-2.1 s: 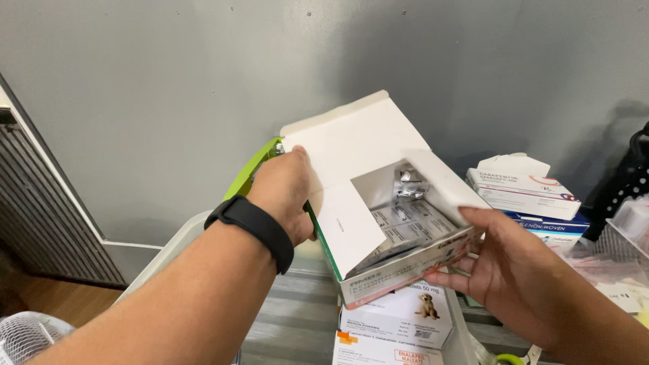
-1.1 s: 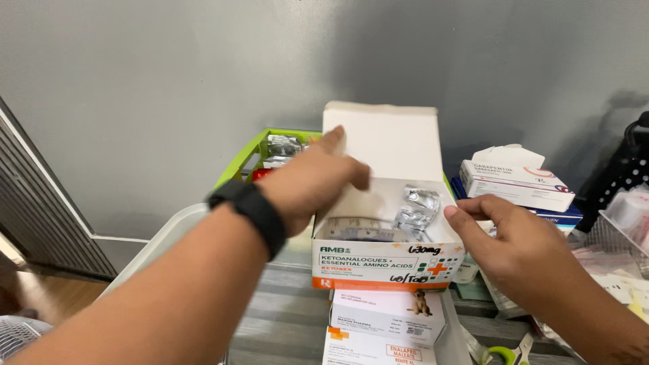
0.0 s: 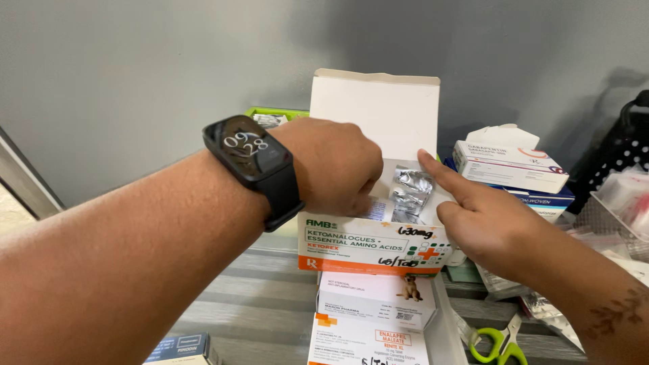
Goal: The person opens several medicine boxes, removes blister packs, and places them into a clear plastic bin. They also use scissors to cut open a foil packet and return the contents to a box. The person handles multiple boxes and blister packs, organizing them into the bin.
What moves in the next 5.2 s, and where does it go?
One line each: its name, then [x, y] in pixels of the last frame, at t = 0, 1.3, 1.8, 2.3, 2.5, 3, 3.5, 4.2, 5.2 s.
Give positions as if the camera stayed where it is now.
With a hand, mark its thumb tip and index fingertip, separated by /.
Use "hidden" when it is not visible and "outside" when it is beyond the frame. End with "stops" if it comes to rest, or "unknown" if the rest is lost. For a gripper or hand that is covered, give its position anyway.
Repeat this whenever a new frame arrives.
bunch of silver blister packs: [377, 210] [359, 199] [362, 191] [381, 142] [374, 113] [360, 100] [359, 110] [355, 172] [403, 192]
silver foil tablet strip: [410, 195] [410, 195] [429, 195] [453, 146] [473, 99] [415, 164] [409, 193] [515, 98] outside
left hand: [357, 207]/[353, 200] [344, 205]/[355, 184] [350, 190]/[354, 174] [349, 153]/[345, 141] [342, 118]/[336, 93] [332, 109]/[330, 93] [344, 117]/[333, 76] [338, 159]/[344, 140] outside/[636, 209]
right hand: [450, 211]/[430, 164] [441, 213]/[423, 159] [425, 209]/[425, 198] [466, 165]/[464, 152] [492, 123]/[489, 118] [425, 185]/[426, 178] [444, 202]/[439, 206] [566, 98]/[536, 111] outside

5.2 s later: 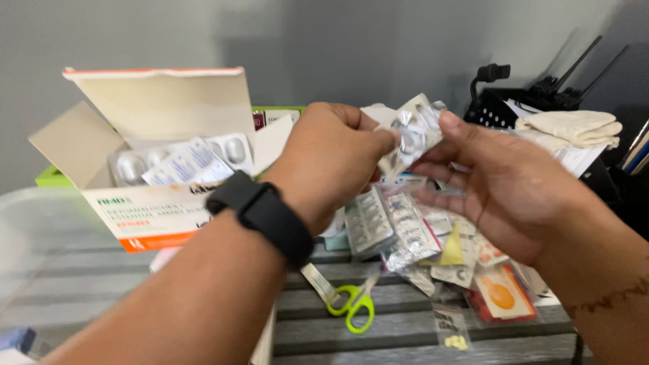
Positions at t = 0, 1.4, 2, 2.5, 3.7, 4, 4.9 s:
silver foil tablet strip: [411, 135] [412, 163] [395, 160] [408, 159] [434, 135] [435, 135] [407, 183]
green-handled scissors: [357, 300] [348, 186] [369, 162] [380, 155] [441, 201] [437, 206] [411, 257]
left hand: [403, 132]/[398, 147] [379, 184]/[371, 210] [390, 180]/[394, 195] [412, 166]/[408, 177] [468, 219]/[416, 258] [455, 226]/[418, 260] [431, 276]/[413, 306]
right hand: [449, 119]/[430, 146] [433, 166]/[413, 174] [415, 174]/[392, 182] [425, 154]/[415, 170] [465, 131]/[436, 150] [467, 132]/[434, 151] [435, 181]/[417, 198]

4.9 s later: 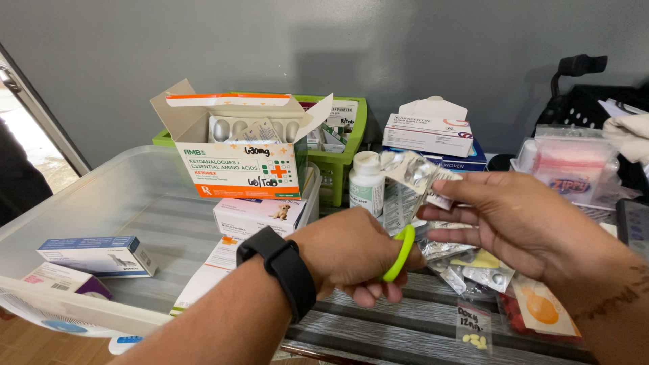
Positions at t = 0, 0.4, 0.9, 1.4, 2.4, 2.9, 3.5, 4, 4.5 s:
white and orange Ketorex medicine box: [243, 155] [243, 155] [243, 155] [243, 155] [278, 164] [278, 173] [279, 183] [275, 179] [271, 175]
bunch of silver blister packs: [253, 130] [253, 130] [253, 130] [253, 130] [278, 142] [285, 144] [276, 150] [273, 138] [251, 147]
silver foil tablet strip: [421, 177] [431, 239] [421, 208] [352, 111] hidden hidden hidden hidden hidden
green-handled scissors: [405, 238] [385, 291] [382, 284] [382, 284] [382, 284] [382, 284] hidden hidden hidden
left hand: [420, 258]/[399, 282] [401, 305]/[374, 319] [390, 201]/[396, 225] [331, 117]/[325, 127] [252, 104]/[251, 104] [230, 134]/[230, 127] [227, 147]/[234, 143] [250, 142]/[254, 133] [263, 120]/[240, 123]
right hand: [445, 178]/[430, 194] [441, 229]/[436, 241] [439, 204]/[430, 211] [375, 111]/[363, 122] [306, 61]/[327, 47] [306, 108]/[307, 110] [298, 145]/[303, 141] [287, 134]/[292, 120] [302, 109]/[297, 86]

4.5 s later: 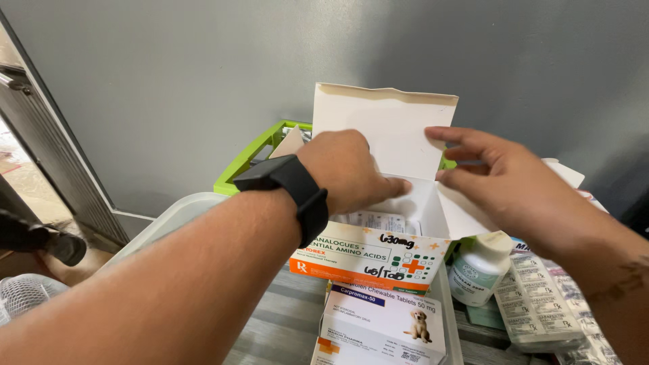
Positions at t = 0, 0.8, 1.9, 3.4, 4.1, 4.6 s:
white and orange Ketorex medicine box: [367, 241] [386, 239] stops
left hand: [398, 190]/[354, 185] [347, 129]/[343, 156] [329, 216]/[328, 199] [322, 223]/[327, 224] [321, 222]/[325, 222] [323, 220]/[325, 218]
right hand: [444, 178]/[428, 141] [460, 102]/[458, 126] [454, 254]/[430, 227] [425, 257]/[418, 245] [423, 271]/[424, 243] [420, 265]/[423, 235]

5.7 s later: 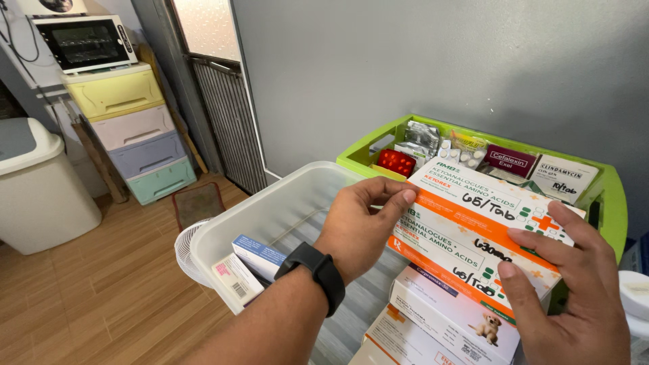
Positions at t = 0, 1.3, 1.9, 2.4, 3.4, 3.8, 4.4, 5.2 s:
white and orange Ketorex medicine box: [477, 236] [477, 231] [480, 233] [477, 231] [393, 181] [348, 145] [326, 188] [327, 203]
left hand: [412, 192]/[416, 198] [410, 194]/[415, 198] [410, 194]/[415, 196] [408, 188]/[397, 172] [332, 129]/[354, 159] [283, 106]/[295, 125] [296, 148]/[300, 162] [353, 244]/[379, 240]
right hand: [503, 270]/[517, 241] [499, 267]/[533, 232] [501, 265]/[533, 234] [497, 260]/[539, 218] [431, 197]/[444, 154] [432, 189]/[465, 116] [475, 226]/[460, 219] [414, 289]/[416, 263]

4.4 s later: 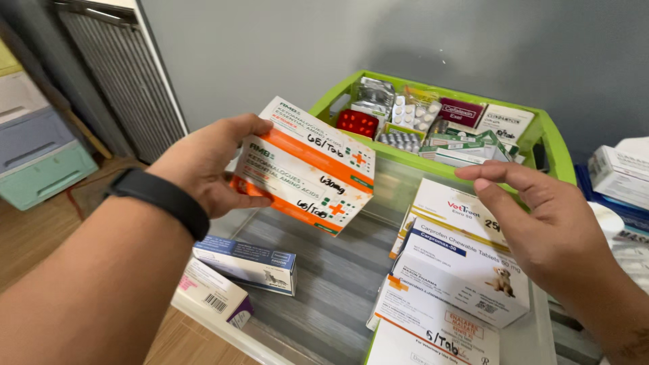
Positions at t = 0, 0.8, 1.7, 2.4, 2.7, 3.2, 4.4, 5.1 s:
white and orange Ketorex medicine box: [306, 167] [307, 185] [282, 180] stops
blue and white medicine box: [246, 265] [246, 265] [268, 283] [194, 249] stops
cream Yunnan Baiyao medicine box: hidden hidden hidden hidden [514, 115] [514, 115] [503, 134] [627, 109]
left hand: [264, 121]/[265, 139] [340, 225]/[364, 215] [265, 297]/[283, 276] [451, 176]/[431, 185] [459, 160]/[448, 166] [466, 148]/[445, 156] [410, 152]/[395, 157] [484, 198]/[441, 90]
right hand: [478, 188]/[456, 182] [419, 261]/[412, 233] [434, 230]/[431, 212] [567, 228]/[547, 216] [618, 229]/[593, 217] [512, 143]/[515, 124] [507, 165]/[504, 158] [532, 125]/[516, 129]

